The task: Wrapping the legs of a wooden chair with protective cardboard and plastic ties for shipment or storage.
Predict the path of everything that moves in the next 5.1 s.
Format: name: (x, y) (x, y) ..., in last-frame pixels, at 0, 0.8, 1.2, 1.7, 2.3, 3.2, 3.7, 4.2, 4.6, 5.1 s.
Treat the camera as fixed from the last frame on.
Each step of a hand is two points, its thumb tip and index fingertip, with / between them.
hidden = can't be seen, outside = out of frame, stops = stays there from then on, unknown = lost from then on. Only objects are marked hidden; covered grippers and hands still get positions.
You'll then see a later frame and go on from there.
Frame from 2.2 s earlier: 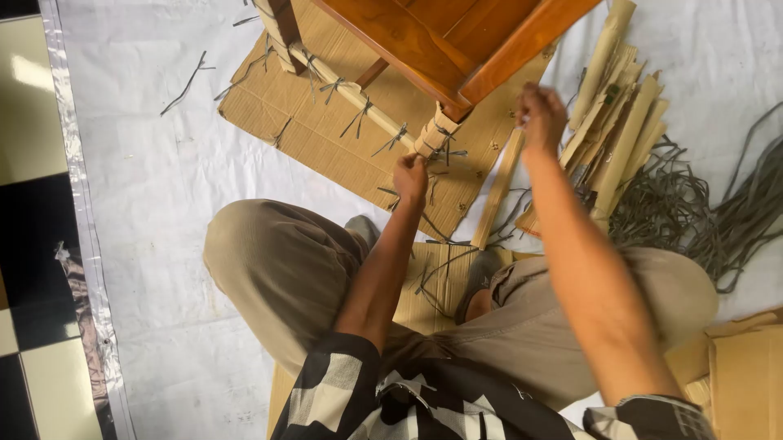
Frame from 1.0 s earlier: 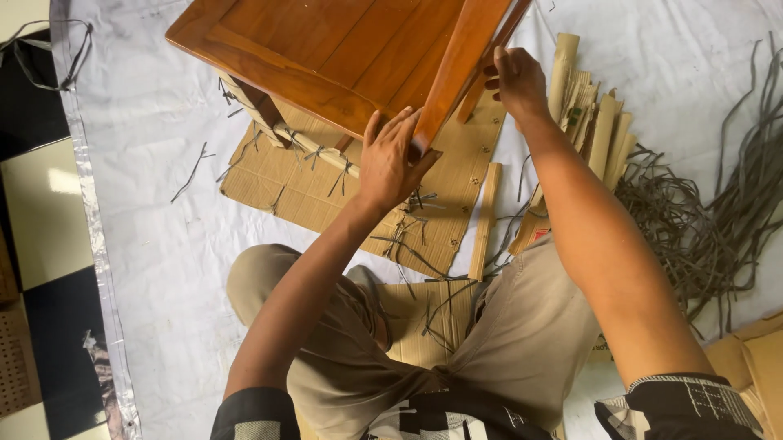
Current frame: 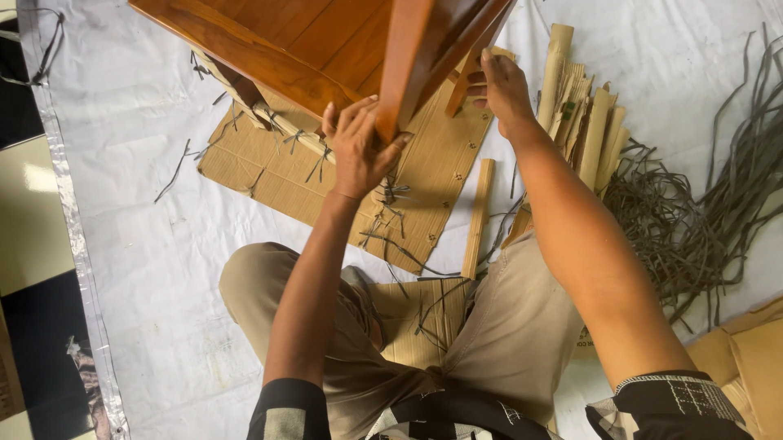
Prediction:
wooden chair: (349, 59) (317, 66) (314, 70) (328, 69) (336, 65) (364, 90) (370, 108) stops
large flat cardboard sheet: (355, 159) (336, 159) (328, 161) (337, 153) (354, 152) (381, 189) stops
long narrow cardboard strip: (478, 219) (478, 219) (478, 219) (478, 219) (478, 219) (478, 219) (475, 316) (571, 279) (605, 269) (582, 278)
cardboard piece with red print: (520, 224) (520, 224) (520, 224) (520, 224) (520, 224) (520, 224) (520, 224) (520, 224) (520, 224) (562, 247)
left hand: (412, 133)/(393, 102) (278, 126)/(233, 86) (298, 161)/(237, 150) (300, 152)/(232, 133) (249, 103)/(190, 72) (280, 98)/(239, 84) (417, 277)/(415, 271) (448, 281)/(444, 274) (455, 304)/(460, 298) (447, 311)/(450, 307)
right hand: (486, 51)/(475, 66) (462, 42)/(459, 32) (481, 31)/(456, 44) (483, 37)/(457, 46) (447, 103)/(435, 113) (445, 186)/(433, 180) (453, 308)/(464, 297) (546, 269)/(548, 251) (555, 281)/(562, 267) (505, 275)/(508, 268)

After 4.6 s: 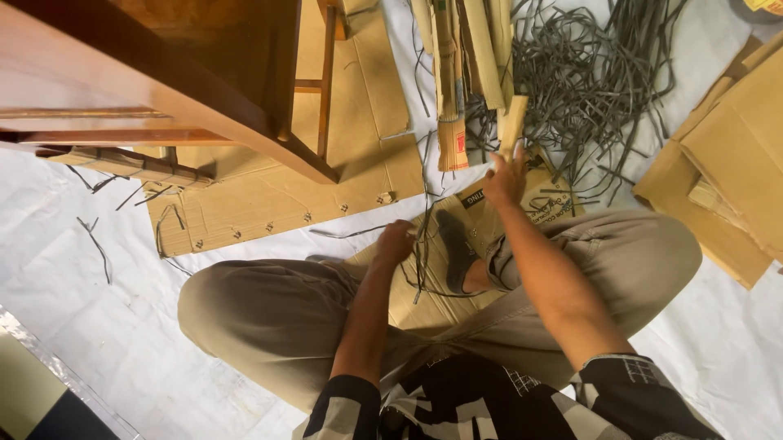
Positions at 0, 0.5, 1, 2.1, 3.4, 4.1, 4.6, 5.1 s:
long narrow cardboard strip: (509, 144) (467, 169) stops
cardboard piece with red print: (453, 141) (441, 154) (445, 147) (302, 185) (304, 184) (306, 176) (306, 176) (302, 162)
dark plastic tie: hidden hidden hidden hidden (421, 178) (418, 185) (392, 158) (331, 149)
left hand: (411, 238)/(414, 229) (403, 250)/(406, 244) (401, 220)/(404, 205) (321, 186)/(270, 179) (335, 181)/(278, 179) (383, 228)/(377, 223) (371, 212)/(370, 205) (301, 174)/(252, 168)
right hand: (491, 169)/(492, 153) (448, 185)/(450, 176) (457, 171)/(462, 164) (313, 173)/(307, 157) (409, 191)/(407, 186) (423, 207)/(418, 202) (392, 170)/(396, 161) (310, 139)/(305, 131)

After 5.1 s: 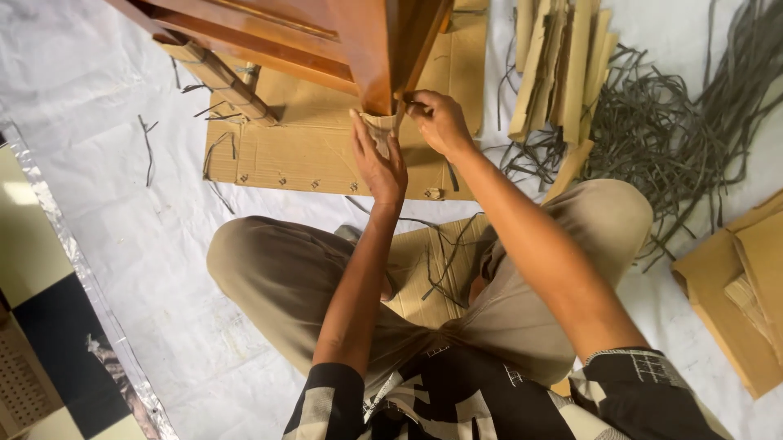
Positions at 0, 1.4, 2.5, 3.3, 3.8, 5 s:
cardboard piece with red print: (383, 127) (377, 136) (362, 136) stops
dark plastic tie: (422, 122) (354, 128) (371, 145) (374, 150) (379, 148) (388, 141)
left hand: (390, 134)/(352, 111) (353, 120)/(352, 120) (377, 139)/(377, 138) (388, 139)/(387, 137) (388, 149)/(385, 142) (380, 152)/(381, 148)
right hand: (407, 106)/(405, 97) (375, 124)/(390, 113) (393, 135)/(385, 131) (394, 172)/(403, 180) (378, 136)/(377, 132) (388, 135)/(385, 133)

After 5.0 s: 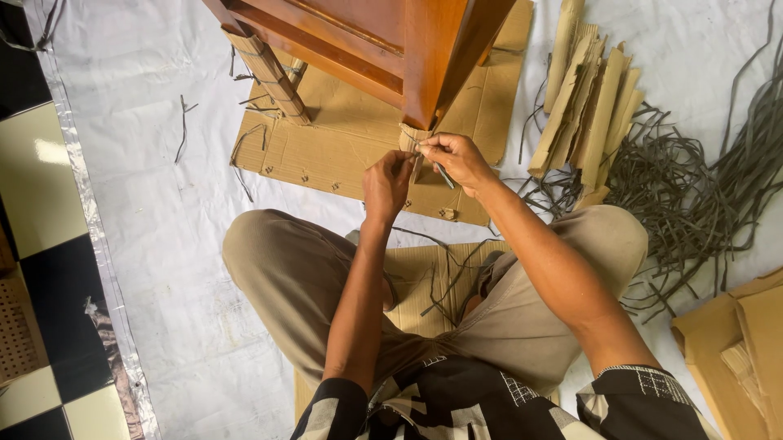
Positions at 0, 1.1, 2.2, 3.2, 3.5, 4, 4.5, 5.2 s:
dark plastic tie: (420, 154) (413, 144) (410, 144) (412, 140) (413, 139) (415, 136) (417, 137) (415, 152)
left hand: (411, 162)/(412, 160) (407, 147)/(409, 145) (415, 155)/(414, 159) (396, 142)/(394, 152) (395, 135)/(390, 146) (409, 156)/(406, 162) (423, 158)/(423, 166) (421, 159)/(419, 167)
right hand: (421, 148)/(417, 146) (416, 150)/(423, 146) (421, 150)/(419, 148) (429, 146)/(428, 140) (434, 143)/(431, 138) (435, 139)/(435, 133) (435, 137)/(433, 135) (429, 155)/(415, 147)

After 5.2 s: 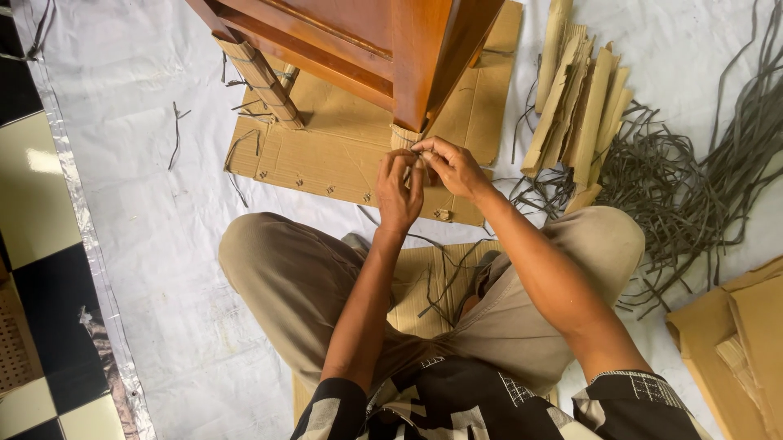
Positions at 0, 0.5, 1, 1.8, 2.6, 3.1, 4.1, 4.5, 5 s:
left hand: (419, 160)/(417, 167) (401, 153)/(417, 145) (411, 151)/(416, 147) (408, 149)/(412, 148) (401, 147)/(407, 143) (408, 145)/(407, 146) (386, 137)/(389, 140) (389, 141)/(391, 140) (419, 159)/(415, 162)
right hand: (427, 155)/(414, 148) (418, 151)/(415, 150) (420, 150)/(422, 150) (417, 149)/(412, 144) (415, 156)/(413, 148) (416, 156)/(416, 147) (441, 154)/(442, 154) (437, 167)/(440, 165) (449, 183)/(447, 182)

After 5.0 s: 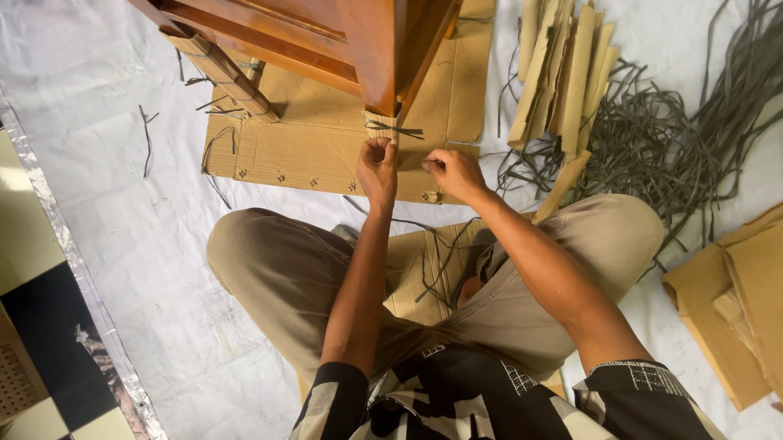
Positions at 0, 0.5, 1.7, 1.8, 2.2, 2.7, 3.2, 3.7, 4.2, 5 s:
small bunch of dark plastic ties: (529, 167) (529, 167) (529, 167) (529, 167) (533, 164) (529, 171) (473, 200) (461, 200) (471, 202) (478, 202)
left hand: (395, 143)/(391, 146) (426, 214)/(421, 213) (439, 233)/(436, 231) (439, 233)/(436, 231) (434, 234)/(431, 232) (433, 237)/(430, 235) (428, 225)/(422, 225) (428, 221)/(423, 219) (440, 240)/(439, 236) (431, 246)/(429, 242)
right hand: (428, 165)/(427, 164) (492, 195)/(487, 192) (495, 199)/(495, 193) (508, 193)/(514, 187) (533, 176)/(543, 161) (515, 188)/(517, 177) (447, 232)/(442, 228) (437, 229)/(432, 230) (458, 208)/(457, 215) (494, 198)/(490, 199)

